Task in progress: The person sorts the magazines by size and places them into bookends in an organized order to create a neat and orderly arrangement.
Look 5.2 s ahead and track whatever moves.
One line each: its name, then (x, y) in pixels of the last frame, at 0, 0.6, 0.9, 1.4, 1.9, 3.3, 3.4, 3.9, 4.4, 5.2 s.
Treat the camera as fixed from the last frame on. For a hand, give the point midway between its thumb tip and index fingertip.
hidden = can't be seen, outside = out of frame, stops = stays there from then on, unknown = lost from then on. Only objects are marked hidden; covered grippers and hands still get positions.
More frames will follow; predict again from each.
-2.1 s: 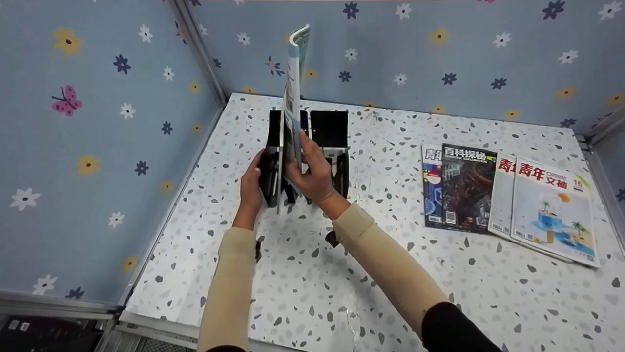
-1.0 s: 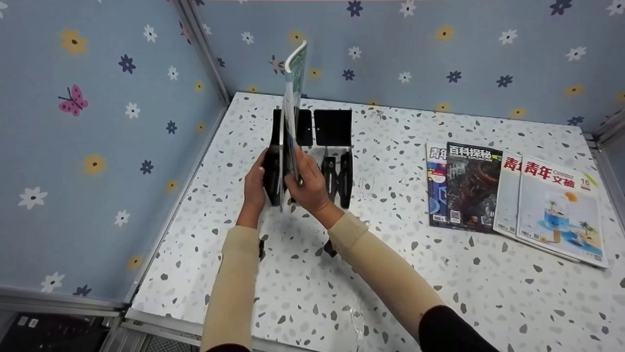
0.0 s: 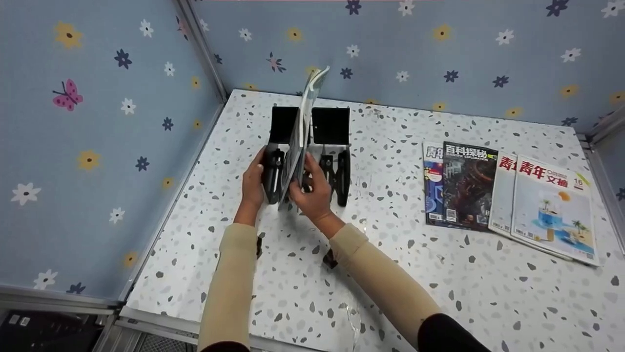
pale blue-green magazine: (303, 132) (306, 135) (307, 136) (308, 137) (302, 131) (310, 138) (310, 139) (317, 145) stops
right hand: (295, 163) (302, 153) (304, 148) (305, 145) (301, 150) (298, 169) (300, 169) (308, 174) (316, 178) (382, 167)

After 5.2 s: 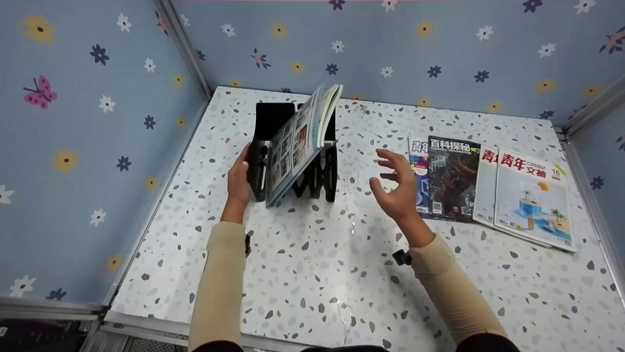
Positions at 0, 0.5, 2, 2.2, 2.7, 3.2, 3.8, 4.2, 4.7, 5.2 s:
right hand: (369, 160) (400, 156) (420, 194) (420, 195) (421, 194) (423, 192) (424, 189) (423, 181) (425, 174) (433, 167)

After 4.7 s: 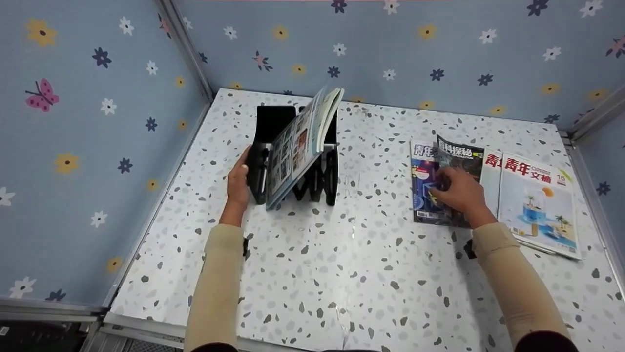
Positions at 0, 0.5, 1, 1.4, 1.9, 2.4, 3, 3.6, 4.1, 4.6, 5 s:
dark magazine with green and purple back cover: (458, 178) (460, 177) (469, 171) (472, 167) (462, 152) (446, 139) (421, 116) (385, 96) (358, 86) (342, 85) (336, 86)
right hand: (427, 179) (434, 171) (450, 164) (455, 160) (455, 149) (450, 140) (428, 134) (400, 124) (373, 121) (350, 116) (341, 115)

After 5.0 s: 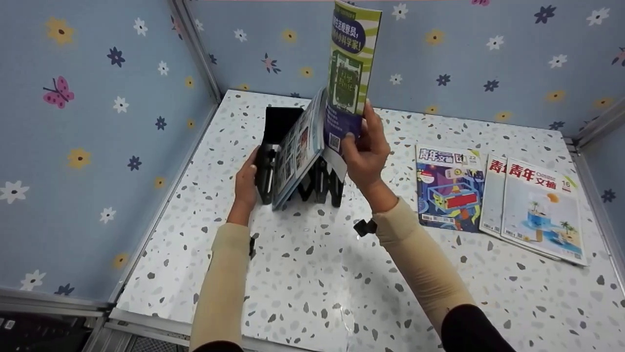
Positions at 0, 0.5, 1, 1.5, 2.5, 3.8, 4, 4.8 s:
dark magazine with green and purple back cover: (347, 88) (339, 105) (333, 117) (328, 126) (326, 130) (333, 135) (329, 136) (319, 159)
right hand: (351, 117) (339, 123) (329, 134) (323, 143) (317, 153) (323, 154) (320, 158) (311, 168)

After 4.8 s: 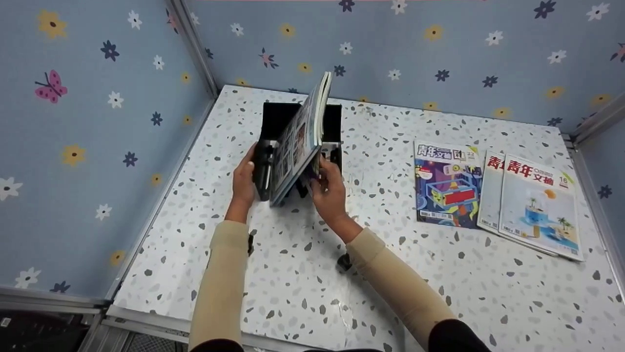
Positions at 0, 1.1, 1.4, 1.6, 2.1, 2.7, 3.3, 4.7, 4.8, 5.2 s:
right hand: (309, 164) (310, 172) (310, 171) (311, 171) (314, 182) (340, 176) (377, 168) (411, 186) (410, 190) (410, 196)

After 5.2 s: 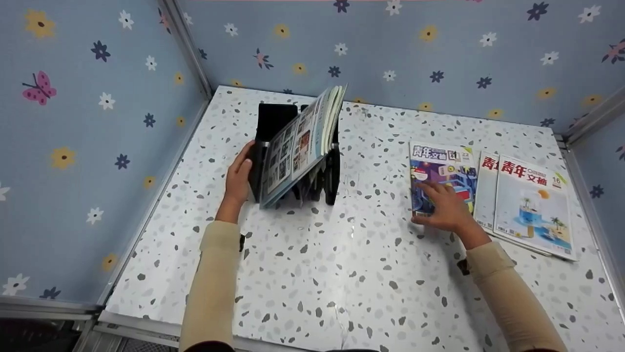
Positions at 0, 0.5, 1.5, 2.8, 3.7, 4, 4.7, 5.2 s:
purple illustrated magazine with yellow back cover: (442, 184) (442, 184) (444, 183) (449, 183) (434, 160) (422, 148) (413, 117) (397, 98)
right hand: (406, 198) (403, 201) (408, 197) (415, 175) (428, 158) (423, 147) (423, 137) (411, 133)

